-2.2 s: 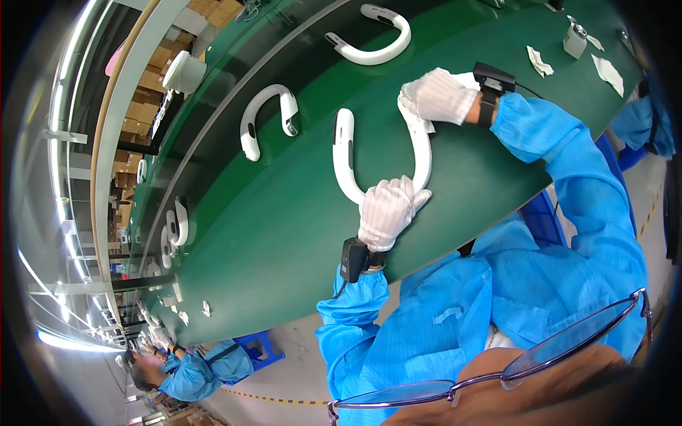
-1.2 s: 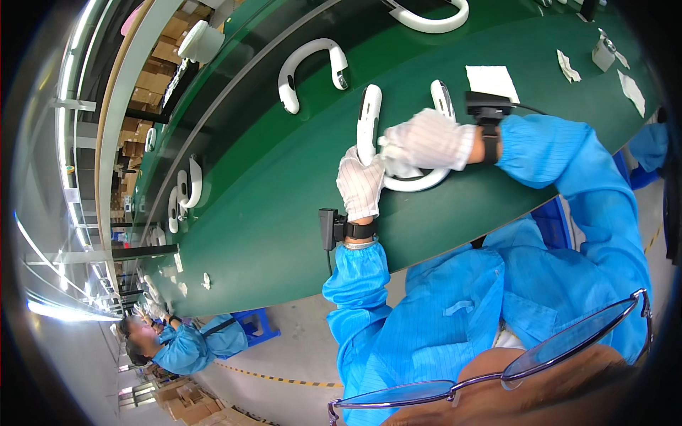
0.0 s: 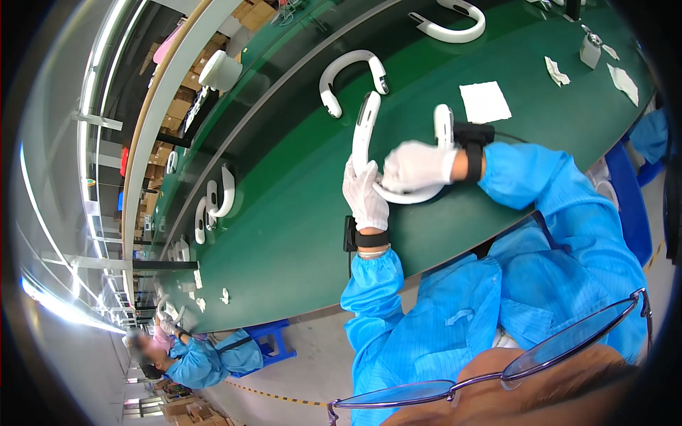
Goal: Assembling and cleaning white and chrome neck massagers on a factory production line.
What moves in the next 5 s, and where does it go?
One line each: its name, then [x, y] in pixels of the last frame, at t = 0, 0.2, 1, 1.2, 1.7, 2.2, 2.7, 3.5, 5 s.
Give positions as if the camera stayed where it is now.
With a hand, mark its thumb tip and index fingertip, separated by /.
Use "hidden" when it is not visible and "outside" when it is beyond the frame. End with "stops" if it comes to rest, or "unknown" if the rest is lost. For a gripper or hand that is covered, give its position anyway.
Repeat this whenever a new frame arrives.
white and chrome neck massager: [396, 196] [370, 187] [359, 185] [358, 189] [324, 218] [264, 186] [228, 36] [278, 71] [278, 71]
white and chrome neck massager: [228, 197] [228, 197] [228, 197] [228, 197] [228, 197] [228, 197] [228, 197] [228, 197] [286, 249]
crumpled white wiping cloth: [390, 181] [395, 196] [386, 175] [388, 162] [428, 136] [424, 199] [413, 222] [411, 236] [234, 192]
left hand: [371, 163]/[365, 155] [370, 176]/[337, 157] [361, 188]/[326, 170] [357, 190]/[327, 171] [337, 185]/[336, 177] [271, 154]/[275, 149] [264, 76]/[263, 66] [254, 136]/[253, 128] [321, 278]/[315, 234]
right hand: [391, 185]/[395, 180] [413, 202]/[411, 193] [394, 178]/[399, 172] [393, 149]/[396, 146] [433, 121]/[438, 122] [421, 185]/[419, 183] [411, 213]/[412, 212] [417, 221]/[418, 225] [289, 231]/[252, 223]

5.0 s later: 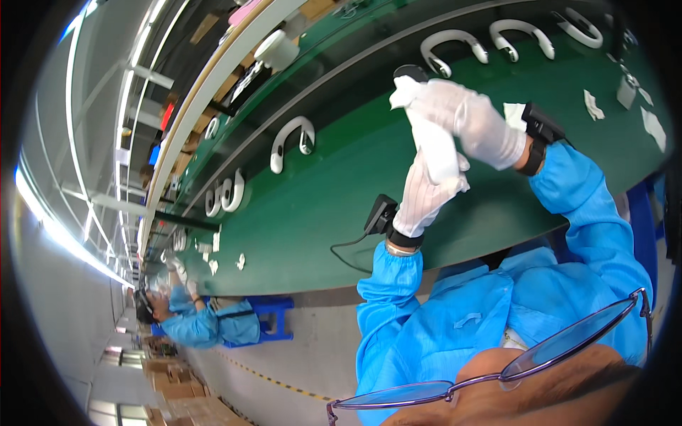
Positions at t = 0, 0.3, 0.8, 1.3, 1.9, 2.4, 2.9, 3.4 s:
white and chrome neck massager: [437, 151] [436, 125] [458, 153] [449, 126] [465, 124] [465, 138] [475, 125] [479, 134]
crumpled white wiping cloth: [405, 94] [411, 133] [430, 97] [433, 158] [457, 154] [468, 123] [480, 158] [503, 175]
left hand: [464, 180]/[451, 152] [468, 190]/[461, 162] [481, 193]/[470, 171] [474, 183]/[465, 162] [495, 176]/[490, 170] [503, 181]/[492, 160] [499, 170]/[490, 146] [505, 169]/[489, 142]
right hand: [442, 137]/[416, 121] [453, 161]/[427, 143] [466, 121]/[438, 106] [463, 181]/[438, 171] [477, 177]/[463, 155] [467, 139]/[460, 105] [471, 148]/[474, 115] [501, 163]/[479, 136]

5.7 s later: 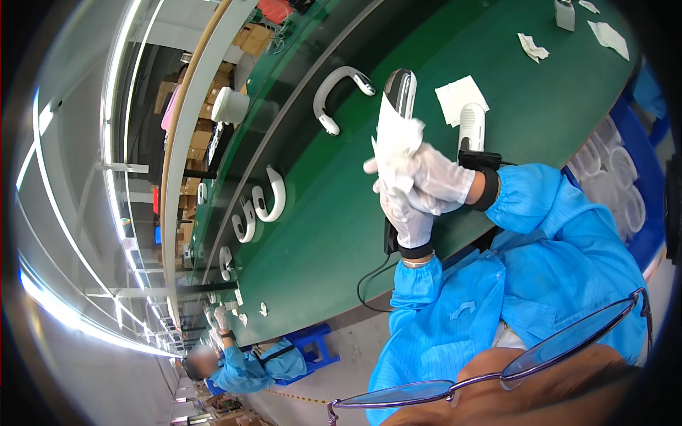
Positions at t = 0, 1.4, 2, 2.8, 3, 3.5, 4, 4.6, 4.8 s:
white and chrome neck massager: [400, 144] [371, 209] [381, 213] [359, 184] [372, 180] [390, 183] [373, 191] [373, 184] [370, 176]
crumpled white wiping cloth: [399, 144] [378, 125] [401, 138] [426, 185] [419, 188] [420, 124] [400, 155] [418, 131] [391, 121]
left hand: [397, 180]/[392, 166] [398, 188]/[369, 180] [382, 197]/[360, 191] [390, 176]/[373, 177] [392, 174]/[375, 179] [382, 160]/[361, 157] [358, 175]/[345, 173] [365, 182]/[361, 181] [364, 175]/[369, 173]
right hand: [387, 164]/[373, 157] [384, 148]/[373, 144] [402, 142]/[400, 133] [426, 175]/[409, 165] [417, 182]/[404, 182] [420, 126]/[421, 114] [423, 188]/[406, 163] [427, 162]/[408, 134] [405, 135]/[395, 117]

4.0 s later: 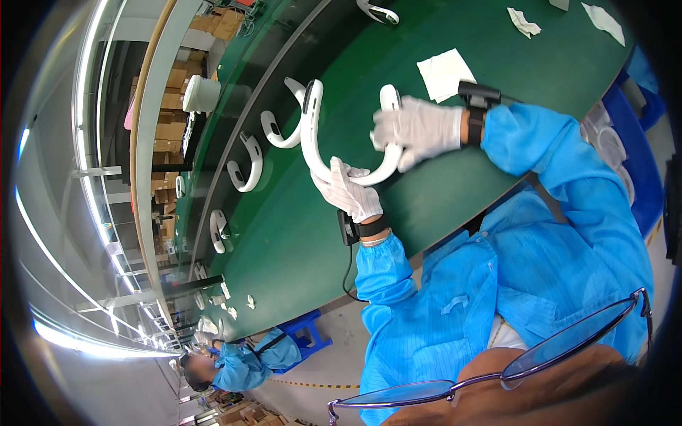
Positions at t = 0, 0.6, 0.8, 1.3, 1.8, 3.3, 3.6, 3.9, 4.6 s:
white and chrome neck massager: [352, 179] [351, 170] [347, 162] [353, 103] outside outside stops
white and chrome neck massager: [292, 133] [292, 133] [292, 133] [292, 133] [292, 133] [309, 48] [299, 83] [285, 86] [273, 114]
crumpled white wiping cloth: [380, 133] [399, 107] [370, 97] [410, 161] [446, 157] [330, 82] [327, 112] [322, 122] [307, 120]
left hand: [335, 157]/[322, 155] [345, 163]/[340, 163] [343, 156]/[348, 153] [358, 113]/[348, 111] [330, 1]/outside [357, 82]/[347, 69] [361, 123]/[355, 111] [346, 113]/[349, 113] [355, 118]/[358, 108]
right hand: [407, 167]/[388, 141] [410, 139]/[388, 110] [385, 111]/[374, 92] [419, 158]/[413, 154] [450, 162]/[442, 155] [365, 96]/[334, 90] [343, 104]/[309, 95] [330, 115]/[304, 81] [336, 133]/[317, 128]

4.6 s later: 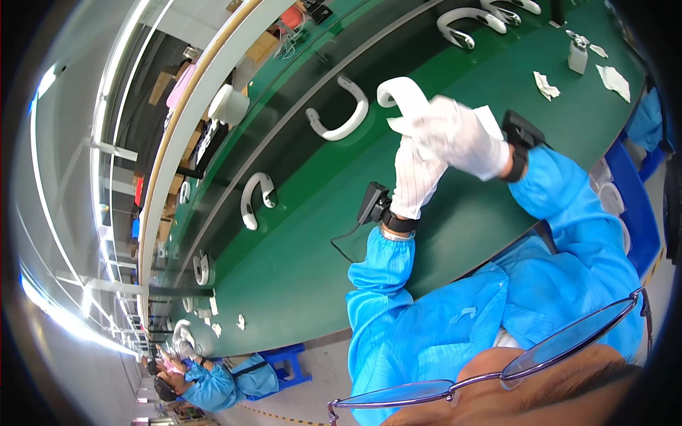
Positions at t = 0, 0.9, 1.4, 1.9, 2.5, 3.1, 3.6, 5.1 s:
white and chrome neck massager: [410, 104] [406, 202] [366, 257] [349, 264] [329, 279] [300, 317] [287, 309] [245, 103]
white and chrome neck massager: [352, 122] [352, 122] [352, 122] [352, 122] [352, 122] [352, 122] [352, 122] [489, 45]
crumpled white wiping cloth: [405, 126] [389, 132] [351, 210] [362, 176] [364, 247] [363, 231] [373, 231] [395, 359]
left hand: [437, 134]/[437, 128] [454, 215]/[440, 187] [404, 257]/[369, 236] [364, 279]/[346, 269] [346, 284]/[331, 280] [305, 294]/[292, 277] [280, 277]/[275, 262] [464, 94]/[446, 72]
right hand: [425, 141]/[413, 133] [412, 149]/[408, 138] [366, 233]/[358, 219] [363, 180]/[357, 175] [372, 256]/[364, 253] [378, 242]/[368, 239] [396, 245]/[378, 232] [425, 365]/[415, 354]

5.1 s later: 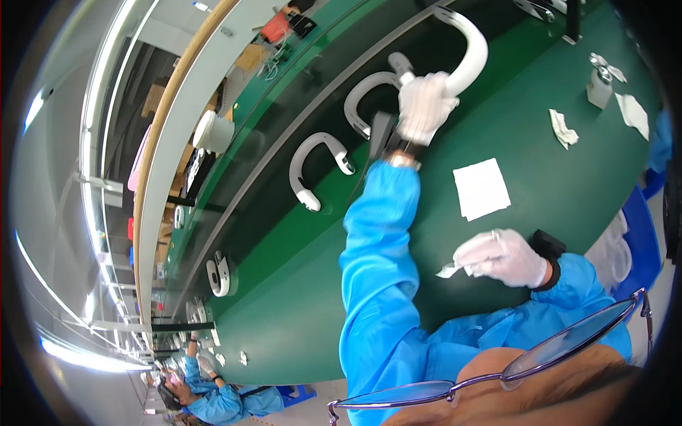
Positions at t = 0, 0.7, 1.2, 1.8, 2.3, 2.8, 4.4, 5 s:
white and chrome neck massager: [467, 66] [405, 220] [389, 256] [404, 309] [378, 331] [416, 341] [362, 340] [364, 343]
crumpled white wiping cloth: [452, 269] [404, 274] [393, 309] [383, 275] [386, 372] [379, 308] [348, 345] [384, 280]
left hand: [455, 102]/[443, 89] [440, 270]/[430, 247] [433, 292]/[416, 277] [429, 322]/[419, 303] [423, 372]/[421, 339] [429, 379]/[425, 359] [365, 335]/[325, 316] [362, 342]/[326, 340]
right hand: [473, 266]/[464, 262] [413, 276]/[398, 271] [396, 315]/[389, 315] [392, 291]/[387, 287] [394, 373]/[387, 377] [394, 317]/[384, 310] [365, 346]/[350, 341] [401, 288]/[387, 277]

